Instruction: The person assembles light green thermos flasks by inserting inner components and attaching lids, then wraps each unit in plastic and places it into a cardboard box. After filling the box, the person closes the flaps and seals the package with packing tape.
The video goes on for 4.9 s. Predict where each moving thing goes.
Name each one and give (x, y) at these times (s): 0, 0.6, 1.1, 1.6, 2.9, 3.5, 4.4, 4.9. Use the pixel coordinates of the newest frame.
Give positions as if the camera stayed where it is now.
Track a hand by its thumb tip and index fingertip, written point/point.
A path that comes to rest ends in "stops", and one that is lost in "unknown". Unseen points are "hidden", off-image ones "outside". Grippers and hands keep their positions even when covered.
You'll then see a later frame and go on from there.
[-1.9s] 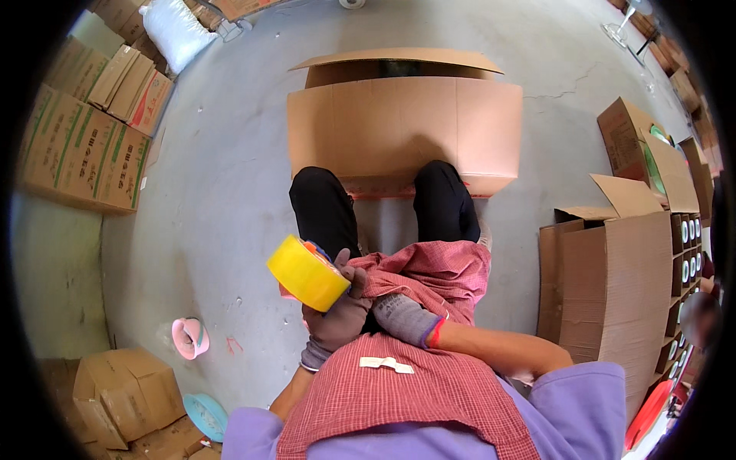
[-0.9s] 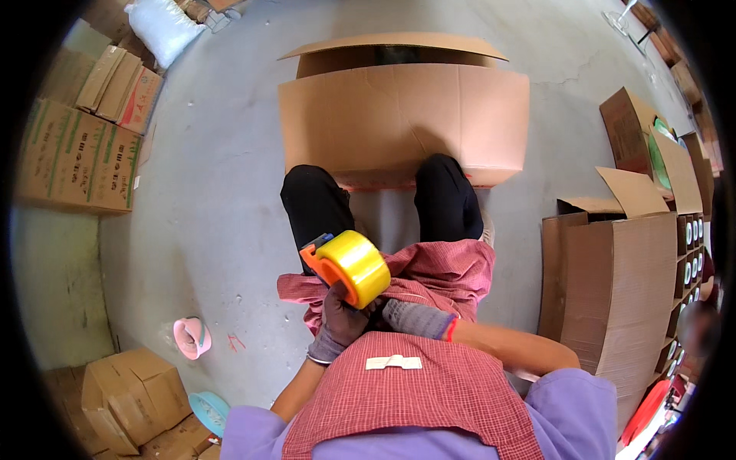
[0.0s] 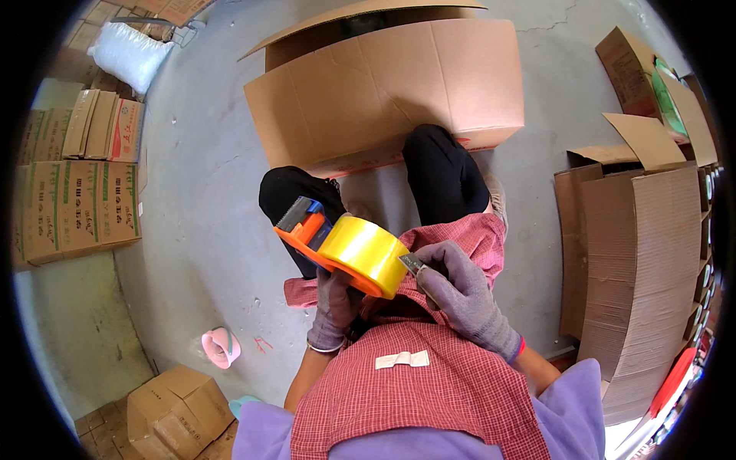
orange and blue tape dispenser with yellow tape roll: (347, 252) (350, 250) (354, 252) (362, 254) (372, 257) (378, 247) (412, 252) (436, 265)
small utility knife: (420, 275) (419, 266) (427, 270) (428, 271) (450, 274) (443, 258) (482, 281) (491, 264)
left hand: (353, 266)/(351, 239) (352, 261)/(339, 221) (359, 252)/(330, 221) (362, 256)/(342, 220) (372, 267)/(349, 221) (375, 256)/(359, 228) (413, 262)/(407, 234) (424, 276)/(423, 244)
right hand: (423, 272)/(417, 261) (421, 263)/(415, 252) (427, 256)/(418, 251) (430, 253)/(427, 240) (433, 255)/(426, 250) (429, 258)/(434, 251) (461, 235)/(461, 240) (463, 212)/(457, 219)

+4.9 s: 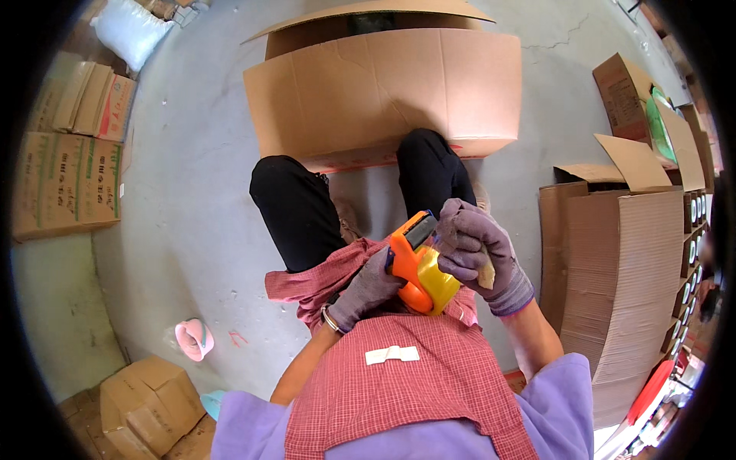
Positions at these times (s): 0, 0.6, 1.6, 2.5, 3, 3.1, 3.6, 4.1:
orange and blue tape dispenser with yellow tape roll: (422, 268) (392, 200) (348, 86) (324, 61) (339, 53) (341, 53) (377, 41) (457, 34)
small utility knife: (484, 268) (513, 190) (448, 99) hidden hidden hidden hidden hidden
left hand: (409, 278)/(409, 246) (381, 233)/(369, 166) (341, 99)/(336, 100) (297, 69)/(304, 62) (327, 55)/(326, 50) (333, 56)/(329, 50) (361, 32)/(356, 51) (451, 20)/(437, 35)
right hand: (459, 215)/(453, 222) (485, 134)/(478, 147) (438, 76)/(438, 81) (410, 57)/(408, 56) (380, 49)/(377, 57) (368, 45)/(368, 55) (435, 37)/(435, 39) (520, 63)/(523, 67)

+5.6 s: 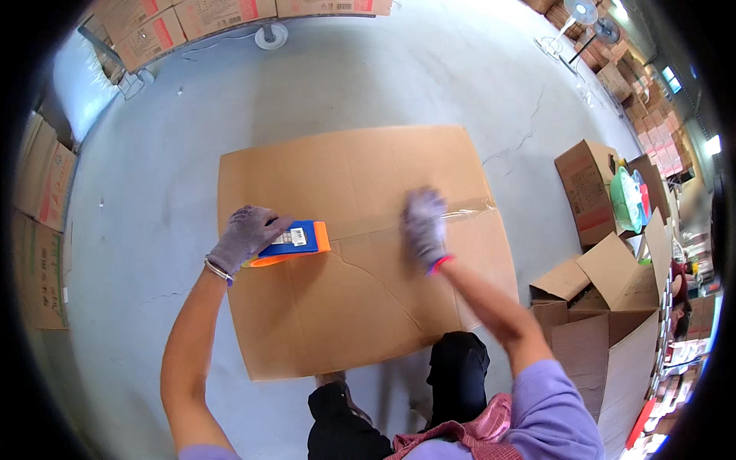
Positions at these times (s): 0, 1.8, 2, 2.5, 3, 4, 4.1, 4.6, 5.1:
orange and blue tape dispenser with yellow tape roll: (290, 242) (204, 386) (204, 386) (204, 386) hidden hidden hidden hidden hidden
large cardboard box with red print: (366, 247) (367, 236) (380, 246) (376, 270) (376, 273) (342, 32) (334, 5) hidden hidden
left hand: (284, 226)/(281, 225) (234, 260)/(224, 251) (247, 247)/(240, 240) (227, 271)/(227, 269) (230, 270)/(231, 277) outside unknown
right hand: (414, 210)/(417, 201) (470, 218)/(466, 206) (517, 195)/(519, 187) (496, 203)/(500, 198) (507, 209)/(504, 207) outside outside unknown

